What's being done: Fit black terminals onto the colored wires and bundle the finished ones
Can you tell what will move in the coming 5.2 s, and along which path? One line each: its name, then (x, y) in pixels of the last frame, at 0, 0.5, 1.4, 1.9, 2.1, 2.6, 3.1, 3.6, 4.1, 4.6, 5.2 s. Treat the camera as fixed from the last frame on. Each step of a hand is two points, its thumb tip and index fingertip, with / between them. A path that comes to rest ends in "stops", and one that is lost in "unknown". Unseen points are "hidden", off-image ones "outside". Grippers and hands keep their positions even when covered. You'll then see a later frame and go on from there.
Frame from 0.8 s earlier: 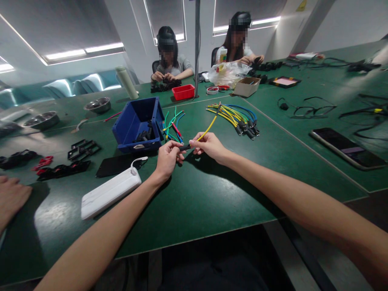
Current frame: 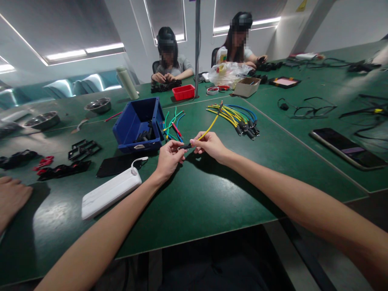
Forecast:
yellow wire: (208, 130) (207, 129) (203, 128) (202, 129) (202, 129) (201, 128) (202, 127) (202, 123) (199, 124) (201, 122) (203, 121)
black terminal sleeve: (187, 146) (187, 147) (188, 148) (187, 149) (187, 149) (187, 149) (190, 147) (190, 146) (191, 146) (193, 144) (196, 142)
right hand: (189, 142)/(195, 143) (189, 142)/(193, 143) (189, 141)/(192, 140) (187, 148)/(190, 139) (187, 148)/(190, 138) (187, 146)/(188, 136) (189, 144)/(191, 140) (190, 144)/(191, 138) (191, 143)/(194, 126) (194, 141)/(196, 124) (197, 138)/(198, 122)

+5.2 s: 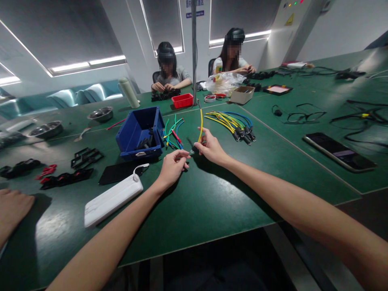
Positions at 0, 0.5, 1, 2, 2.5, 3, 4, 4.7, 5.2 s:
yellow wire: (201, 129) (201, 126) (202, 124) (207, 118) (206, 119) (207, 120) (204, 123) (200, 132) (202, 134)
black terminal sleeve: (195, 149) (200, 146) (204, 145) hidden hidden hidden hidden hidden hidden
right hand: (196, 145)/(197, 129) (200, 141)/(197, 127) (203, 139)/(199, 128) (211, 135)/(207, 124) (213, 135)/(208, 124) (214, 134)/(210, 124) (213, 135)/(209, 130) (213, 137)/(211, 136) (213, 137)/(213, 137)

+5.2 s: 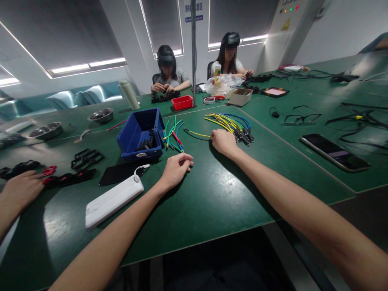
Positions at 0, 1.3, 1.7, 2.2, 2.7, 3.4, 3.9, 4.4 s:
yellow wire: (201, 135) (215, 122) (216, 122) (219, 121) stops
right hand: (213, 138)/(213, 138) (223, 129)/(223, 129) (225, 129)/(225, 130) (226, 129)/(226, 129) (227, 129)/(226, 128) stops

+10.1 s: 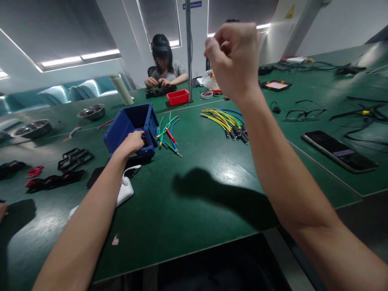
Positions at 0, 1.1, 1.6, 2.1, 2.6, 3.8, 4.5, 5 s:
red wire: (171, 137) (170, 139) (170, 139) (171, 138) (170, 138) (174, 135) (185, 131) (192, 134)
black terminal sleeve: hidden hidden hidden hidden (144, 135) (141, 133) (169, 148) (172, 150)
left hand: (146, 143)/(147, 139) (147, 140)/(149, 136) (146, 142)/(149, 137) (146, 141)/(149, 139) (147, 140)/(148, 139) (150, 133)/(145, 134) (177, 148)/(175, 147) (177, 150)/(177, 150)
right hand: (203, 45)/(202, 61) (171, 143)/(177, 144) (171, 143)/(177, 143) (171, 143)/(177, 143) (171, 141)/(176, 143) (178, 139)/(180, 142) (184, 139)/(184, 136) (191, 145)/(191, 140)

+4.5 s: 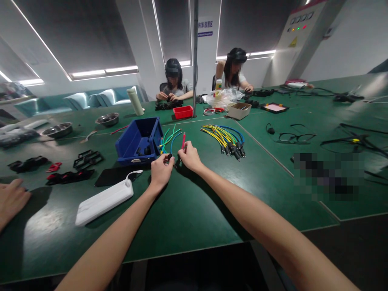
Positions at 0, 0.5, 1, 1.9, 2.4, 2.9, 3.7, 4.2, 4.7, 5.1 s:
red wire: (184, 143) (188, 147) (191, 146) (193, 147) (193, 147) (193, 147) (195, 149) (196, 150) stops
black terminal sleeve: (168, 158) (170, 160) (173, 160) (177, 162) (177, 163) (176, 162) (176, 164) hidden hidden hidden
left hand: (174, 158)/(173, 157) (175, 159)/(174, 160) (176, 160)/(176, 161) (180, 164)/(179, 164) (180, 163)/(179, 167) (178, 163)/(180, 162) stops
right hand: (181, 151)/(182, 148) (187, 156)/(187, 152) (189, 153)/(190, 151) (189, 151)/(193, 150) (189, 150)/(192, 151) (188, 146)/(192, 150) (188, 149)/(192, 151) (189, 149)/(194, 152) stops

